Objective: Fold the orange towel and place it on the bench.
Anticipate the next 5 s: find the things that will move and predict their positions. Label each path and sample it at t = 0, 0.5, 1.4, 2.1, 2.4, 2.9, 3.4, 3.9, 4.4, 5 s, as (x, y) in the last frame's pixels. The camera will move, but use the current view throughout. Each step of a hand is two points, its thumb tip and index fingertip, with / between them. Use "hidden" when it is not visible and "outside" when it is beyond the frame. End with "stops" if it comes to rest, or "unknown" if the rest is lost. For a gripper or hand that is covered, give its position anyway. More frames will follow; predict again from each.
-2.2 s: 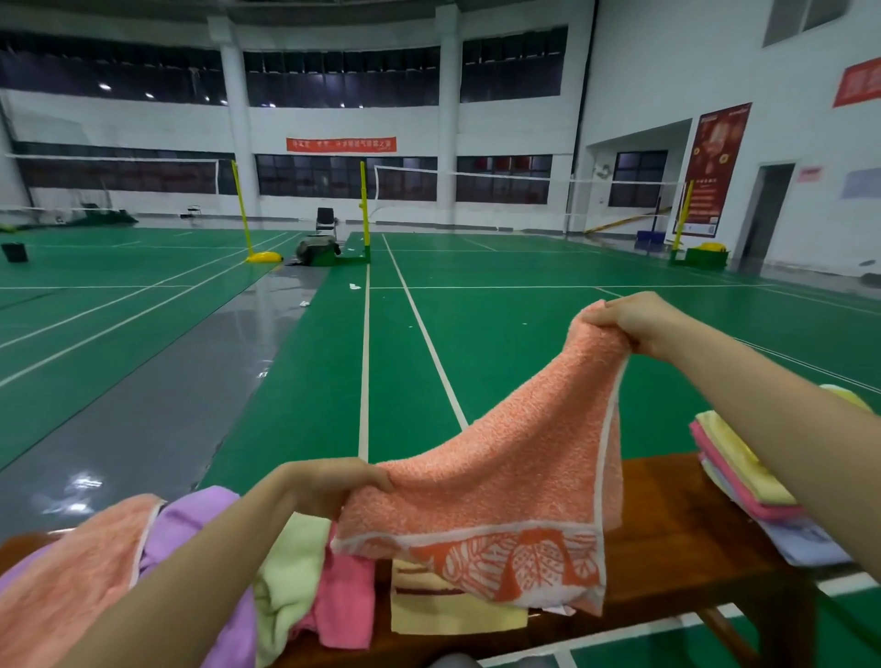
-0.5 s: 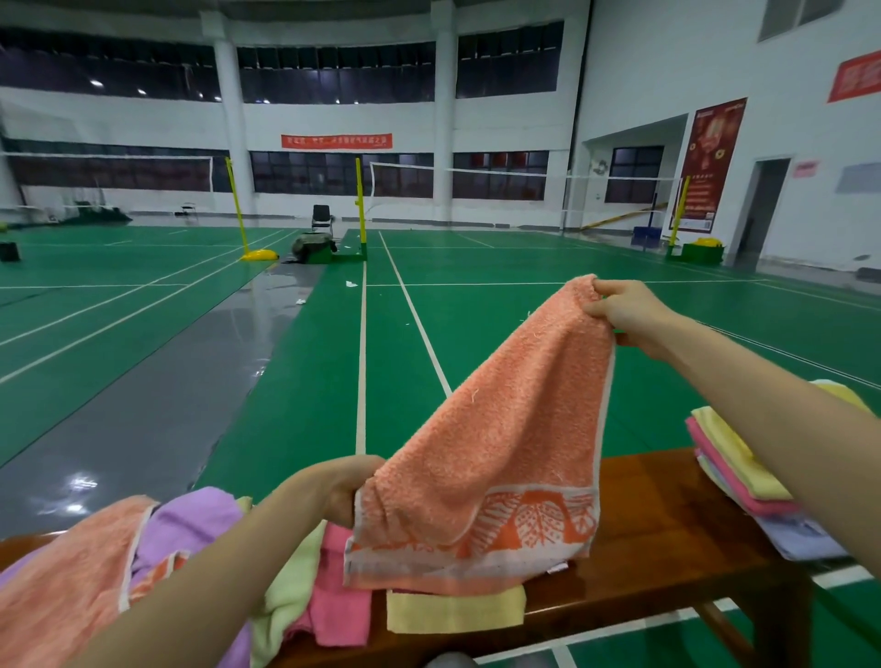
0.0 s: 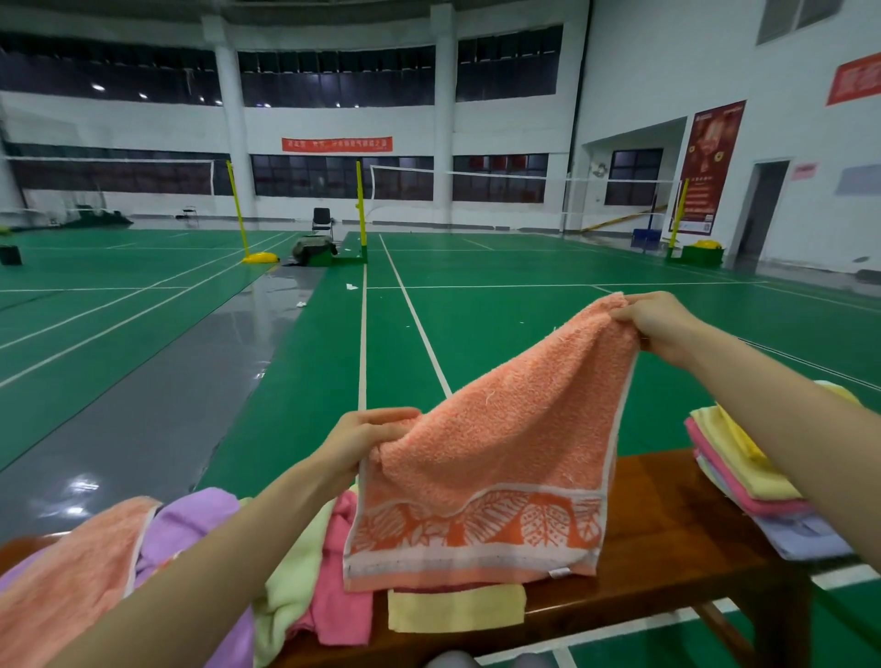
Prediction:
orange towel with leaf border: (502, 461) (486, 436) (457, 386) (432, 355) (439, 381) (432, 390) (455, 385) (479, 384) (462, 410) (498, 421)
left hand: (416, 436)/(421, 419) (361, 364)/(379, 345) (328, 300)/(335, 268) (287, 268)/(283, 272) (295, 318)/(297, 309) (318, 318)/(302, 307) (347, 234)/(350, 263) (332, 282)/(340, 288) (455, 269)/(454, 273) (449, 354)/(443, 327)
right hand: (607, 317)/(604, 306) (617, 342)/(610, 307) (603, 281)/(603, 266) (575, 277)/(579, 291) (582, 279)/(572, 277) (573, 326)/(567, 298) (597, 279)/(598, 271) (611, 257)/(598, 268) (483, 246)/(492, 267) (513, 253)/(500, 248)

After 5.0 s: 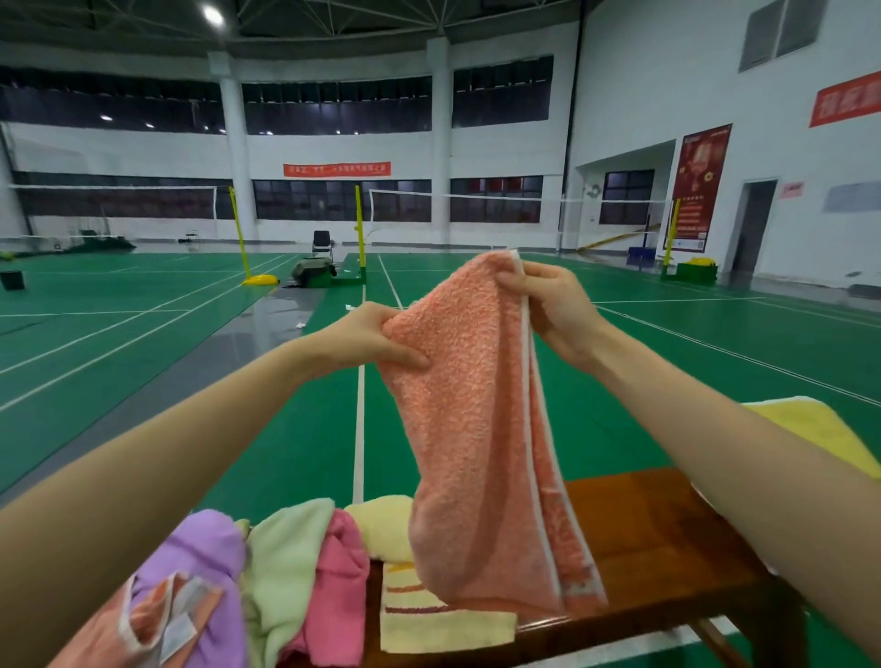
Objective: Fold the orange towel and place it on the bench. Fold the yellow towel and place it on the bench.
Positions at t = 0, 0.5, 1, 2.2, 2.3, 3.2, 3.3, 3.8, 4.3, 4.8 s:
orange towel with leaf border: (482, 441) (531, 385) (580, 559) (567, 518) (574, 514) (781, 419) (785, 422) (793, 415) (665, 452) (665, 452)
left hand: (434, 377)/(429, 351) (491, 285)/(489, 293) (507, 533)/(500, 523) (527, 526)/(486, 522) (532, 519)/(504, 514) (730, 418)/(717, 384) (754, 411)/(754, 385) (696, 413)/(693, 414) (413, 610)/(398, 568) (409, 666)/(403, 575)
right hand: (493, 282)/(481, 278) (589, 299)/(586, 292) (623, 523)/(611, 510) (569, 535)/(598, 547) (577, 532)/(597, 539) (774, 413)/(772, 400) (776, 415)/(772, 405) (735, 408)/(725, 390) (426, 549)/(411, 550) (421, 566)/(411, 558)

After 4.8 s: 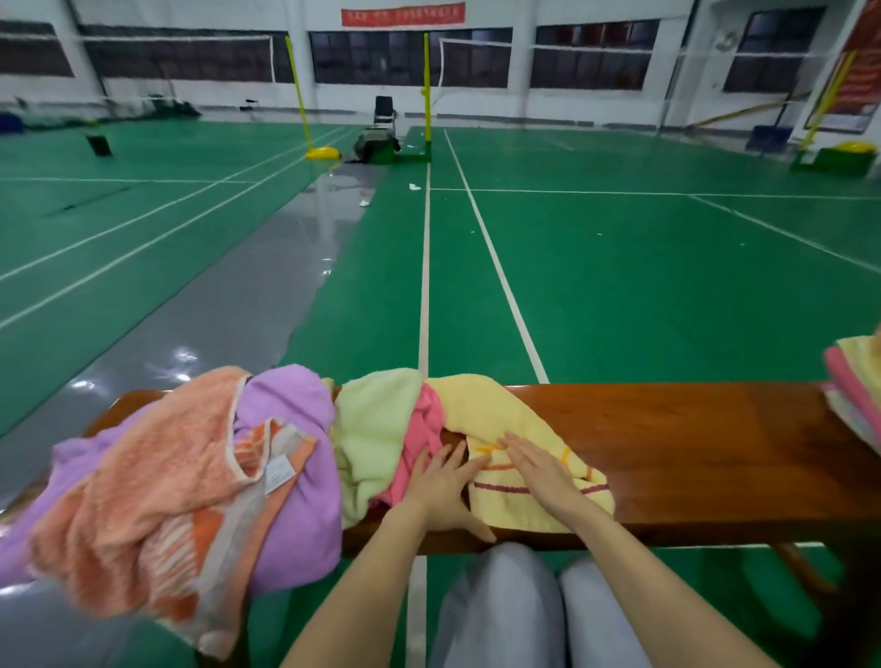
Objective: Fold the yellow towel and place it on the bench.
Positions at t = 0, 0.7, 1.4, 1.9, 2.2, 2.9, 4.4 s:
yellow striped towel: (512, 448) (518, 456) (522, 459) (519, 461) (535, 473) (544, 475) (560, 386)
left hand: (494, 531)/(487, 450) (497, 486)/(490, 452) (510, 481)/(511, 467) (491, 448)/(502, 450) (513, 421)/(493, 443) (536, 400)/(530, 400) (633, 259)/(630, 249)
right hand: (509, 445)/(496, 436) (511, 495)/(501, 480) (518, 455)/(508, 468) (487, 501)/(507, 462) (551, 425)/(546, 427) (556, 398)/(549, 401) (590, 368)/(610, 351)

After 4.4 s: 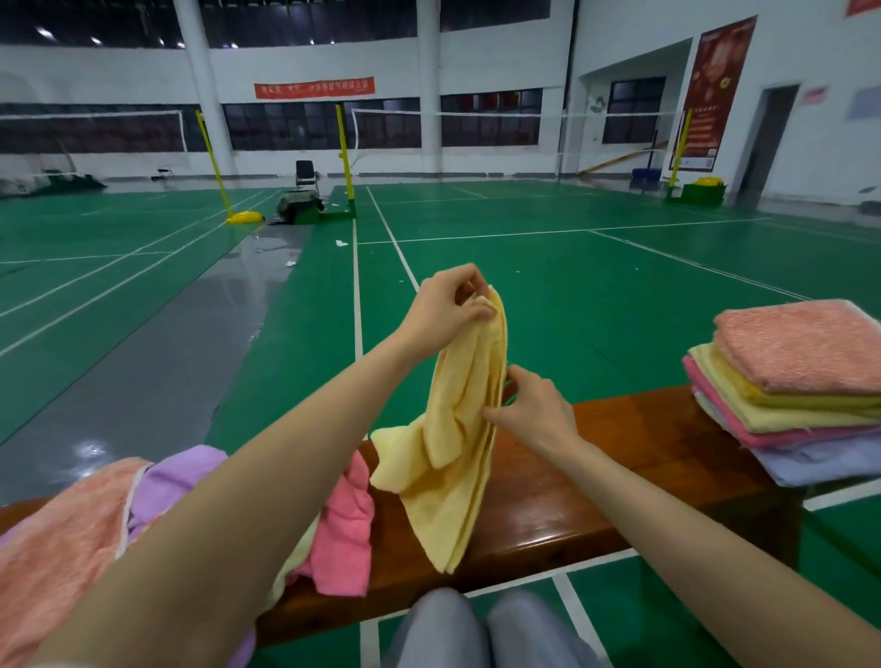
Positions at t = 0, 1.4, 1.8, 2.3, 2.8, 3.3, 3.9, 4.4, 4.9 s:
yellow striped towel: (452, 427) (427, 352) (449, 339) (505, 433) (498, 457) (503, 494) (481, 491) (425, 493) (426, 493)
left hand: (492, 308)/(487, 301) (273, 204)/(276, 196) (283, 215)/(281, 210) (346, 299)/(347, 297) (371, 397)/(377, 395) (402, 538)/(404, 543) (397, 521)/(403, 488) (369, 471)/(374, 457) (385, 473)/(387, 441)
right hand: (479, 406)/(495, 387) (558, 242)/(558, 238) (608, 237)/(621, 242) (638, 286)/(647, 283) (611, 381)/(610, 376) (636, 490)/(631, 509) (567, 440)/(571, 438) (351, 537)/(366, 484) (365, 544)/(370, 513)

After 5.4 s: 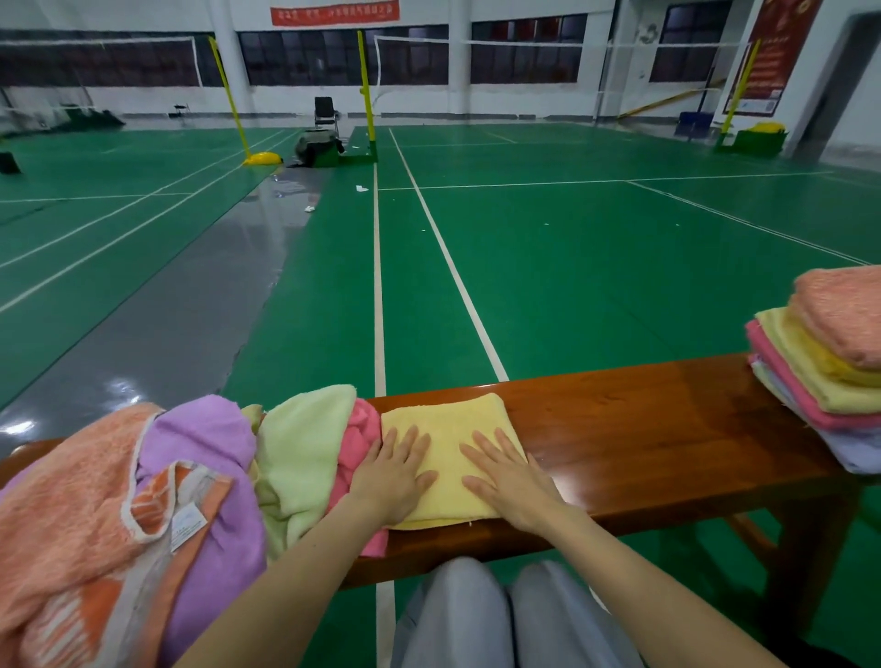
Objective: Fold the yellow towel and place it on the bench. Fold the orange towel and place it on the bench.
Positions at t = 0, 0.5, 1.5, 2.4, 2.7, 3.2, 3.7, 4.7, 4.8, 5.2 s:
yellow striped towel: (447, 459) (657, 418) (695, 450) stops
orange towel with leaf border: (96, 537) (96, 537) (96, 537) (96, 537) (48, 546) (113, 565) (158, 558) (359, 468) (366, 470) (402, 468)
left hand: (435, 465)/(426, 426) (645, 439)/(609, 402) (437, 379)/(431, 357) (219, 496)/(199, 436) (255, 438)/(262, 403) (138, 531)/(169, 476) (204, 446)/(174, 451) (393, 341)/(384, 348) (388, 343)/(400, 334) (400, 417)/(401, 404)
right hand: (462, 474)/(460, 437) (661, 441)/(639, 410) (541, 380)/(543, 392) (332, 437)/(332, 429) (243, 464)/(257, 433) (202, 512)/(222, 479) (268, 404)/(272, 421) (399, 328)/(409, 354) (388, 318)/(416, 354) (434, 340)/(443, 352)

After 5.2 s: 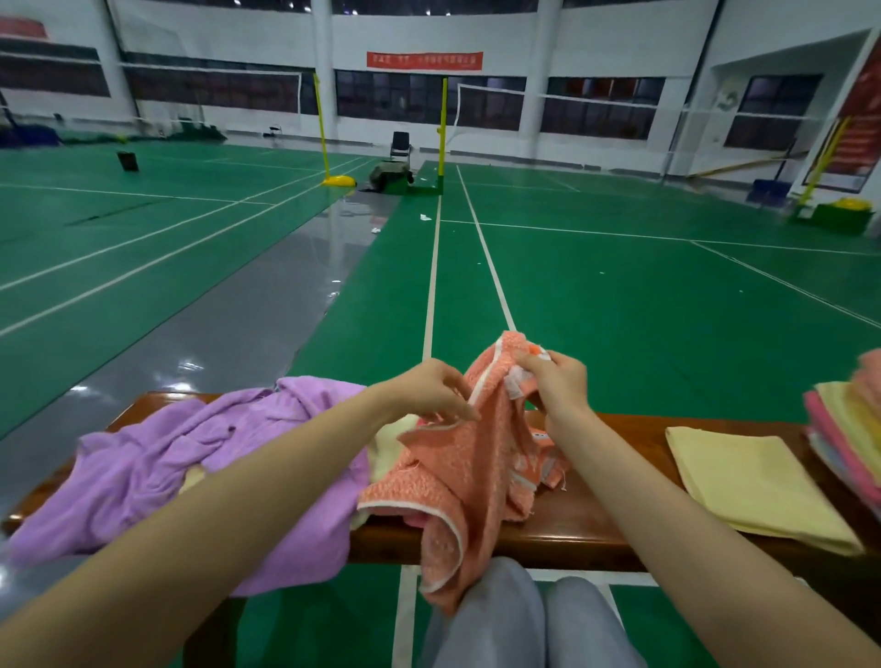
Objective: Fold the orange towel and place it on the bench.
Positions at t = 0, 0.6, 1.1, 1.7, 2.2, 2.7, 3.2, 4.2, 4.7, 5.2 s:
orange towel with leaf border: (468, 461) (471, 462) (460, 472) (414, 467) (372, 451) (423, 337) (415, 466) (412, 469) (409, 468) (398, 463)
left hand: (475, 416)/(475, 406) (480, 352)/(486, 365) (477, 347)/(478, 362) (388, 337)/(391, 352) (294, 296)/(289, 304) (265, 159)/(275, 169) (320, 421)/(317, 419) (322, 419)/(321, 421) (318, 425)/(317, 427) (305, 415)/(297, 420)
right hand: (510, 357)/(517, 368) (524, 370)/(532, 389) (476, 377)/(450, 374) (467, 425)/(435, 402) (461, 456)/(457, 434) (546, 263)/(555, 251) (516, 491)/(510, 487) (438, 514)/(415, 490) (453, 520)/(439, 487) (489, 501)/(514, 493)

